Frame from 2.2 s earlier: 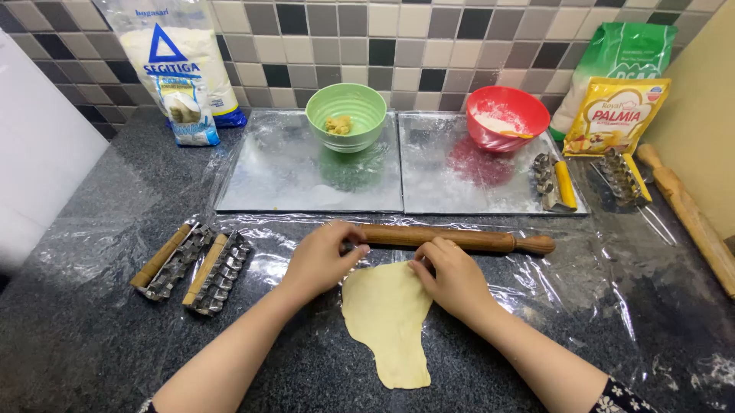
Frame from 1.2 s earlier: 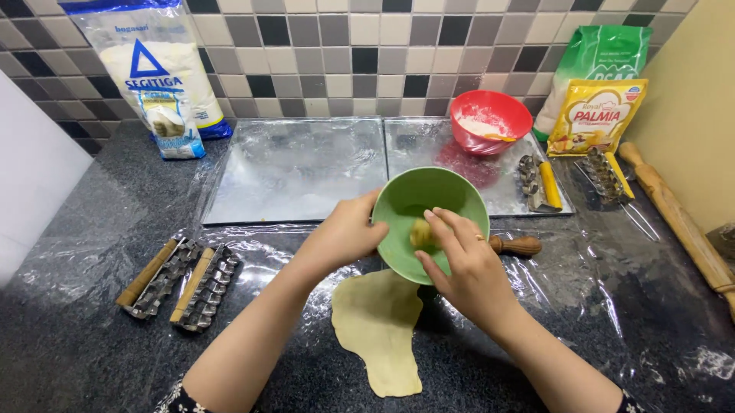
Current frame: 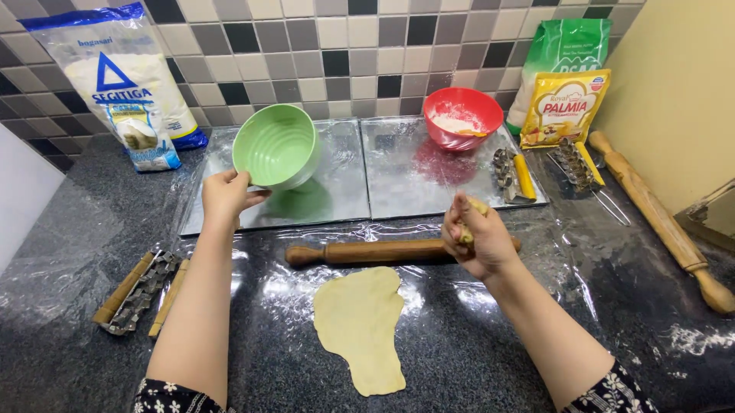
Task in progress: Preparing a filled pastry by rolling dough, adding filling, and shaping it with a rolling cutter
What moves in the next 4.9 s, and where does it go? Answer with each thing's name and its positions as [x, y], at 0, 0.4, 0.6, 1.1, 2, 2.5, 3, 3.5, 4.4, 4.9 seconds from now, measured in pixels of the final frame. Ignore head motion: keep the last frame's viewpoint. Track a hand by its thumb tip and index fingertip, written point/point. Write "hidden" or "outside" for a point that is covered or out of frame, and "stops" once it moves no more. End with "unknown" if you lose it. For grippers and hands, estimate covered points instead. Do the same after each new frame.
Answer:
green bowl: [277, 148] [293, 154] stops
lump of dough: [471, 221] [454, 236] [425, 243] [373, 310] [429, 237] [414, 260] [402, 257] [384, 281] [381, 258] [375, 262]
left hand: [248, 177]/[242, 172] [263, 166]/[245, 168] [302, 194]/[278, 168] [376, 253]/[387, 271] [340, 308]/[354, 218] [372, 264]/[372, 230] [363, 261]/[373, 233] [372, 253]/[384, 255] [372, 257]/[375, 272] [355, 244]/[361, 268]
right hand: [460, 190]/[455, 218] [467, 187]/[445, 234] [446, 226]/[409, 228] [433, 246]/[400, 245] [409, 231]/[416, 241] [425, 240]/[396, 252] [387, 257]/[389, 263] [381, 299]/[373, 283] [378, 283]/[375, 266] [382, 279]/[372, 268]

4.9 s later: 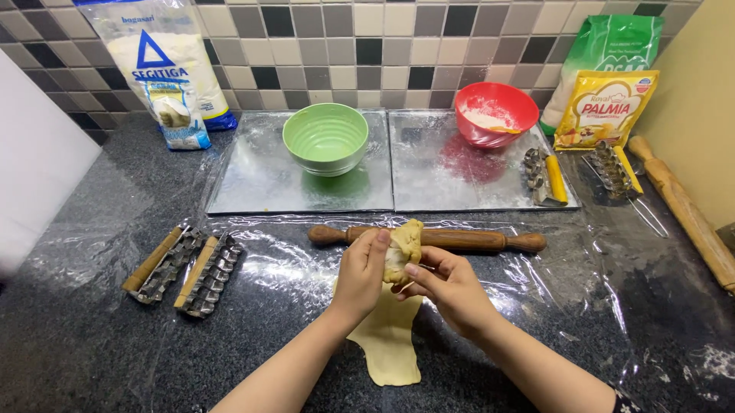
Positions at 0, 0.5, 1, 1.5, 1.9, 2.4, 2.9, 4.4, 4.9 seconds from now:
lump of dough: [403, 251] [412, 274] [411, 276] [304, 139] [317, 157] stops
flat dough sheet: [386, 333] [386, 333] [386, 333] [386, 333] [386, 333] [370, 320] [347, 313] [352, 329] [342, 321]
left hand: [383, 233]/[387, 258] [398, 252]/[411, 273] [390, 244]/[413, 265] [316, 144]/[298, 134] [342, 135]/[335, 115] [368, 287]/[366, 266] [354, 290]/[352, 282] [354, 283]/[353, 264] [334, 253]/[335, 254]
right hand: [408, 269]/[397, 259] [413, 278]/[407, 277] [420, 278]/[411, 276] [411, 260]/[410, 236] [419, 262]/[404, 249] [409, 277]/[408, 265] [423, 265]/[421, 259] [404, 300]/[409, 295] [396, 316]/[395, 292]

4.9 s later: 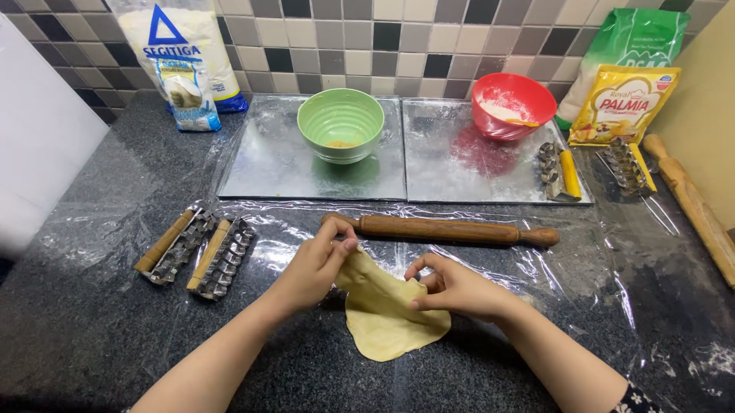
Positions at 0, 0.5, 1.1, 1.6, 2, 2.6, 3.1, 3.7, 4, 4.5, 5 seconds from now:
flat dough sheet: [388, 310] [397, 281] [413, 304] [395, 299] [411, 309] stops
wooden rolling pin: [440, 229] [440, 229] [440, 229] [440, 229] [440, 234] [417, 305] [417, 269] [413, 339] [415, 327] [413, 340] [414, 332]
left hand: [353, 241]/[354, 242] [334, 246]/[338, 247] [359, 248]/[355, 228] [391, 327]/[379, 258] [374, 267]/[358, 207] [402, 292]/[390, 231] [400, 219]/[386, 190] [370, 412]/[387, 320] [376, 374]/[391, 289] [367, 407]/[385, 315] [381, 354]/[389, 284]
right hand: [412, 306]/[409, 282] [449, 283]/[441, 274] [435, 263]/[432, 245] [379, 331]/[391, 264] [443, 247]/[443, 223] [422, 309]/[420, 266] [419, 246]/[431, 215] [426, 363]/[421, 325] [431, 334]/[417, 302] [426, 357]/[419, 320] [425, 330]/[421, 292]

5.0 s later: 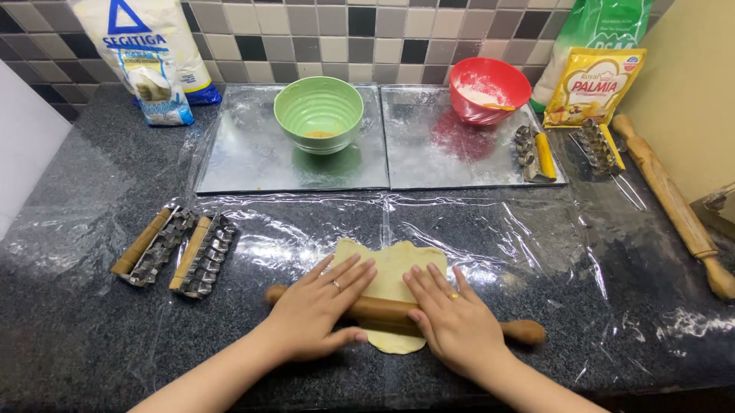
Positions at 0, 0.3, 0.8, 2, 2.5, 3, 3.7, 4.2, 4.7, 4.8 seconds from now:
flat dough sheet: [390, 287] [390, 287] [390, 287] [390, 287] [390, 287] [390, 287] [390, 287] [401, 298] [406, 310] [409, 308]
wooden rolling pin: [401, 314] [401, 327] [402, 323] [406, 253] [416, 241] [436, 215] [438, 214] [439, 222] stops
left hand: [370, 338]/[375, 270] [369, 383]/[376, 294] [383, 369]/[370, 283] [397, 230]/[366, 173] [376, 234]/[371, 218] [349, 253]/[356, 233] [355, 260]/[344, 239] [367, 245]/[357, 245] [387, 261]/[383, 208] [384, 261]/[392, 216]
right hand: [412, 312]/[406, 276] [410, 332]/[414, 289] [432, 334]/[445, 279] [408, 228]/[427, 190] [403, 239]/[430, 234] [434, 206]/[455, 207] [434, 204]/[446, 195] [399, 234]/[400, 217] [384, 258]/[380, 265] [398, 261]/[385, 267]

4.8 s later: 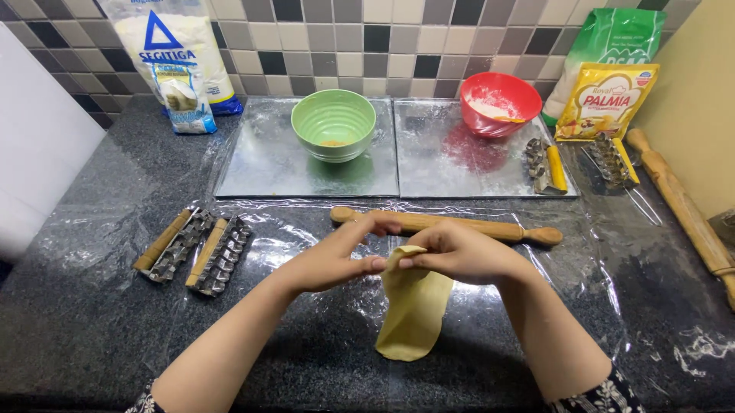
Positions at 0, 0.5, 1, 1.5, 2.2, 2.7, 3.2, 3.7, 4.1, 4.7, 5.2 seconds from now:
flat dough sheet: [413, 304] [459, 238] [367, 283] [359, 283] [373, 305] [373, 302] [372, 301] [376, 306] [375, 303] [379, 305] [378, 311]
left hand: [392, 263]/[403, 220] [404, 275]/[402, 270] [340, 250]/[338, 252] [337, 260]/[340, 257] [356, 262]/[350, 258] [353, 260]/[356, 257] [349, 253]/[348, 244] [402, 270]/[397, 266] [389, 259]/[387, 251] [406, 281]/[414, 253] [409, 281]/[416, 258]
right hand: [406, 265]/[394, 270] [493, 198]/[482, 194] [429, 259]/[421, 238] [434, 265]/[422, 240] [427, 262]/[423, 252] [417, 267]/[417, 252] [414, 267]/[411, 255] [405, 269]/[405, 266] [413, 261]/[416, 254] [433, 267]/[435, 261] [434, 276]/[439, 264]

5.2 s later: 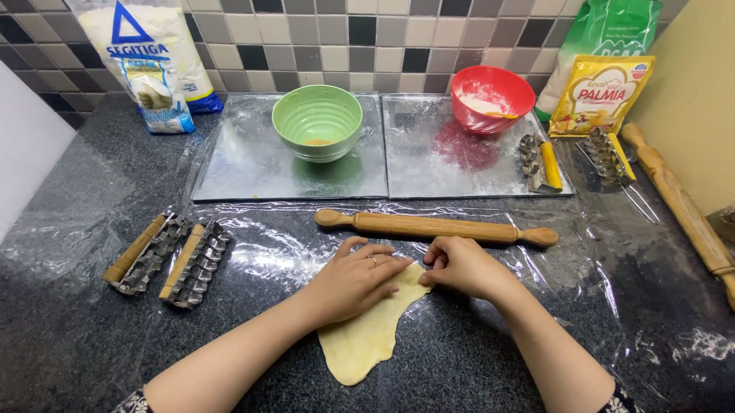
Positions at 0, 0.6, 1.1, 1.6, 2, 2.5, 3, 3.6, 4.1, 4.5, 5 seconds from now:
metal pastry cutter with wooden handle: [196, 264] [196, 264] [196, 264] [196, 264] [197, 273] [321, 253] [461, 241] [467, 279] [514, 266] stops
left hand: [398, 289]/[406, 264] [402, 269]/[397, 264] [405, 273]/[410, 257] [347, 252]/[343, 211] [226, 238]/[214, 222] [310, 223]/[315, 203] [374, 271]/[376, 240] [394, 323]/[405, 270] [397, 328]/[402, 264] [396, 329]/[402, 264] [349, 287]/[347, 262]
right hand: [425, 283]/[430, 269] [419, 284]/[423, 279] [424, 269]/[426, 263] [430, 272]/[435, 264] [429, 263]/[432, 257] [407, 256]/[397, 232] [467, 237]/[455, 233] [455, 287]/[453, 279] [403, 353]/[402, 272] [411, 351]/[434, 263] [404, 291]/[407, 267]

